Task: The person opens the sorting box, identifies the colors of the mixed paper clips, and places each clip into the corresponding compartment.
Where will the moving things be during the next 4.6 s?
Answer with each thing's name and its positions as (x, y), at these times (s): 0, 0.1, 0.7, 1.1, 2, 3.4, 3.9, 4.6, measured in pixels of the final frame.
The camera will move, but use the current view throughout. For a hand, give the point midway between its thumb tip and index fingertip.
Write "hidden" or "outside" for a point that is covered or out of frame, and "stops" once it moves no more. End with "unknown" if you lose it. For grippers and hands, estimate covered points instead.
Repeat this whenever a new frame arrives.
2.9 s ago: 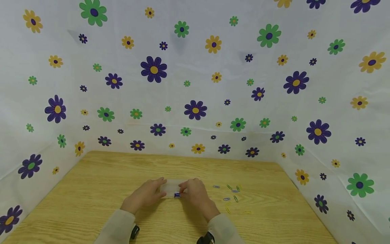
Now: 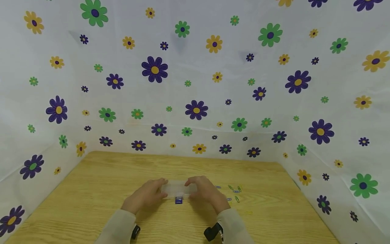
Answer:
right hand: (188, 189) (188, 189) (190, 185) (192, 177) (194, 171) (195, 167) stops

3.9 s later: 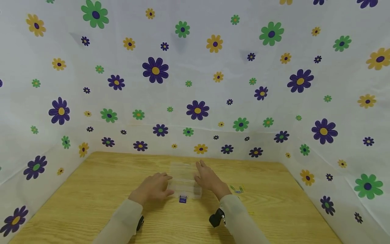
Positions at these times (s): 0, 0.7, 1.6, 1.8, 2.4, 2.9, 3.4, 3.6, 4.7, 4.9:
right hand: (197, 167) (196, 169) (192, 173) (191, 173) unknown

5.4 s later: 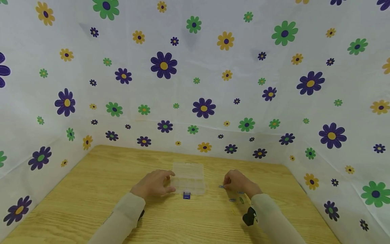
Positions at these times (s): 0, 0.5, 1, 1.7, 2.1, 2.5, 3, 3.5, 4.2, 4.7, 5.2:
blue paper clip: (222, 186) (222, 186) (222, 183) (221, 182) (219, 182) (215, 179) (208, 178) (201, 177) (194, 178) (191, 179) (192, 182)
right hand: (224, 185) (224, 185) (224, 182) (221, 181) (220, 179) (217, 177) (210, 175) (204, 174) (196, 176) (193, 177) (194, 179)

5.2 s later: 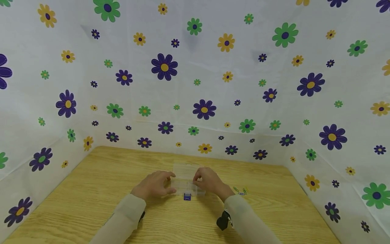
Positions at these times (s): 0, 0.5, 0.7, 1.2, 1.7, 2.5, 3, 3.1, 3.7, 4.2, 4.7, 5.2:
right hand: (195, 181) (196, 179) (198, 178) (205, 179) (209, 183) (215, 188) (221, 191) (222, 192) (228, 196) (232, 200) stops

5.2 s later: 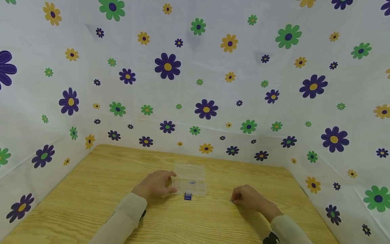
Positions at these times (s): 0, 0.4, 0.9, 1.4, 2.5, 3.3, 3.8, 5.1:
blue paper clip: (232, 201) (232, 201) (231, 201) (229, 200) (227, 197) (226, 198) (224, 197) (218, 194)
right hand: (232, 200) (232, 200) (231, 199) (229, 197) (227, 195) (226, 195) (224, 195) (219, 190)

